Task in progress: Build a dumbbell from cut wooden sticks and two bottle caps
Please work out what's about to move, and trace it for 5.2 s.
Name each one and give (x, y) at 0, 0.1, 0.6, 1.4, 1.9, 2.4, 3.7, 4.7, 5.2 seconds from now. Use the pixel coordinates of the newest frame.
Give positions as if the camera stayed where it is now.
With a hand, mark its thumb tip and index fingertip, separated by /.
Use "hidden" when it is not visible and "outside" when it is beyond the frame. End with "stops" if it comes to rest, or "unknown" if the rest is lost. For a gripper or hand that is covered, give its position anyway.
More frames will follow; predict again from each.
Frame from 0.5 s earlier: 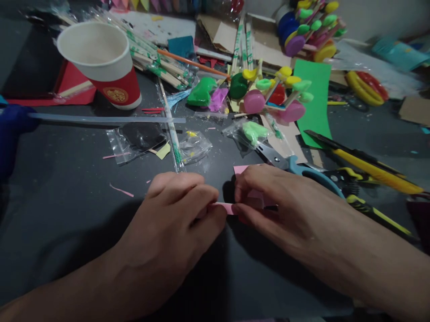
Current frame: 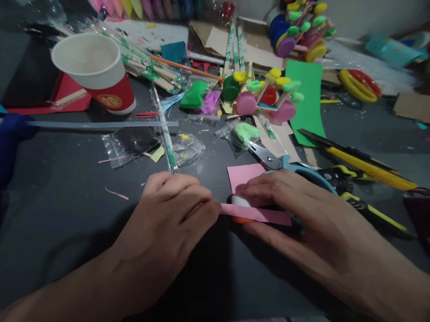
dumbbell with orange and white bottle caps: (219, 209) (219, 210) (218, 206) (231, 208) (230, 205) (228, 205) (223, 205) (275, 194) (245, 194)
pink paper strip: (247, 213) (248, 213) (223, 207) (252, 216) (250, 214) (251, 215) (248, 207) (299, 143) (265, 164)
left hand: (216, 211)/(221, 212) (214, 209)/(220, 213) (217, 208)/(218, 209) (233, 230)/(236, 220) (231, 227)/(236, 217) (231, 225)/(236, 214) (211, 216)/(222, 178) (323, 171)/(286, 199) (259, 170)/(251, 199)
right hand: (249, 219)/(245, 204) (249, 217)/(242, 206) (229, 210)/(224, 213) (253, 219)/(244, 196) (254, 216)/(242, 195) (254, 218)/(253, 208) (255, 216)/(260, 186) (344, 161)/(312, 157) (248, 199)/(249, 214)

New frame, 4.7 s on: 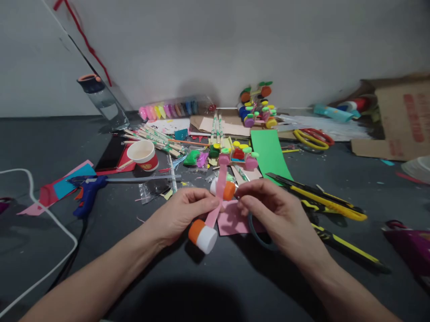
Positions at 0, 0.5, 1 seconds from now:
pink paper strip: (220, 190) (217, 199) (219, 200)
left hand: (226, 202)/(221, 216) (214, 203)/(211, 219) (215, 206)/(211, 221)
right hand: (233, 197)/(234, 195) (206, 218)/(211, 229) (201, 219)/(213, 230)

